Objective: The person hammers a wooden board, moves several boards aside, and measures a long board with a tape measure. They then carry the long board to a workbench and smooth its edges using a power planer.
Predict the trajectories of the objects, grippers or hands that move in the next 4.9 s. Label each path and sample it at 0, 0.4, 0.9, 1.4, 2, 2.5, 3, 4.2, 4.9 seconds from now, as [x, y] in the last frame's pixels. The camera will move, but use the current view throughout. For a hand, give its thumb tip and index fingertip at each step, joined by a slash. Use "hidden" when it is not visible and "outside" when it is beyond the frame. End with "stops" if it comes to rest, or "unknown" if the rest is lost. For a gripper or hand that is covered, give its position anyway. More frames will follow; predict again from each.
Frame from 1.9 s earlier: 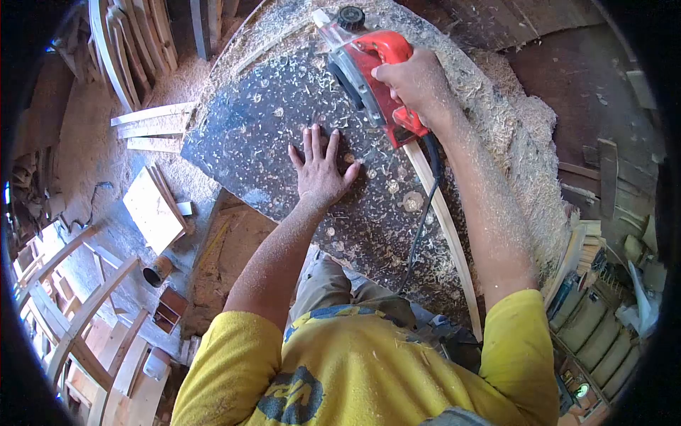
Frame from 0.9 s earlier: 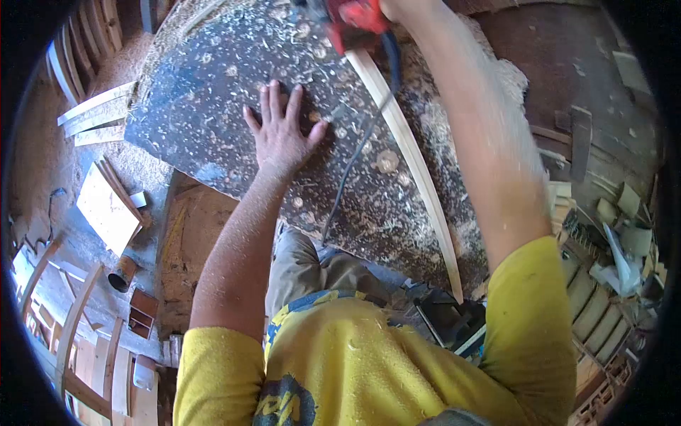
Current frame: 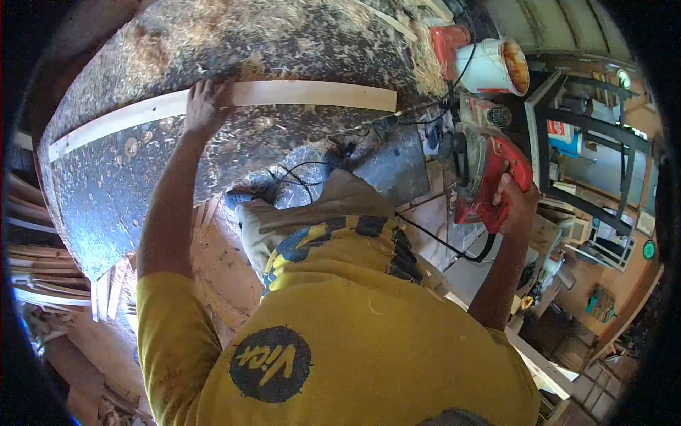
red power planer: [490, 170] [456, 144] [452, 133] [425, 115] [395, 101] [346, 94] [463, 106] [399, 100] [295, 97]
long curved wooden board: [208, 98] [218, 109] [214, 108] [210, 109] [207, 109] [204, 109] [217, 145] [215, 107] [207, 106]
left hand: [231, 110]/[228, 80] [236, 124]/[225, 99] [230, 123]/[222, 94] [206, 118]/[191, 96] [203, 118]/[183, 99] [205, 127]/[189, 97] [212, 157]/[199, 128] [179, 129]/[160, 111] [181, 124]/[157, 114]
right hand: [503, 175]/[504, 169] [468, 161]/[469, 150] [463, 146]/[463, 137] [449, 134]/[447, 119] [427, 116]/[423, 94] [381, 108]/[374, 90] [489, 129]/[484, 112] [431, 118]/[426, 94] [326, 108]/[316, 91]

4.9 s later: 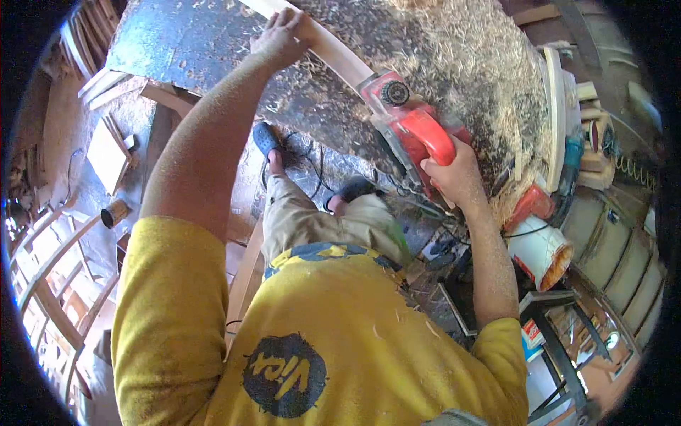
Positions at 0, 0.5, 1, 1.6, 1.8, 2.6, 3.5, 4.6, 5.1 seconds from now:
red power planer: [413, 128] [344, 59] outside outside outside hidden [435, 240] [462, 202] [443, 170]
long curved wooden board: [332, 51] [310, 31] [283, 8] [283, 8] [283, 8] [283, 8] [283, 8] [348, 69] [353, 71]
left hand: [306, 40]/[301, 11] [270, 25]/[277, 7] [187, 38]/[178, 25] [176, 19]/[165, 11] [176, 18]/[165, 11] unknown
right hand: [426, 163]/[430, 142] [360, 80]/[364, 62] [266, 1]/outside outside outside unknown

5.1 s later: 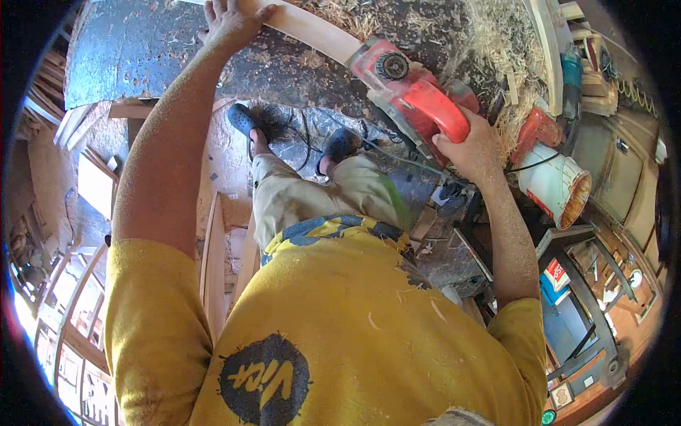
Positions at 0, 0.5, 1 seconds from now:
red power planer: [415, 98] [366, 61] [276, 23]
long curved wooden board: [293, 21] [283, 17] [219, 6]
left hand: [274, 8]/outside [256, 9]/outside [254, 88]/[256, 77]
right hand: [439, 136]/[444, 110] [391, 90]/[396, 66] [294, 33]/[299, 15]

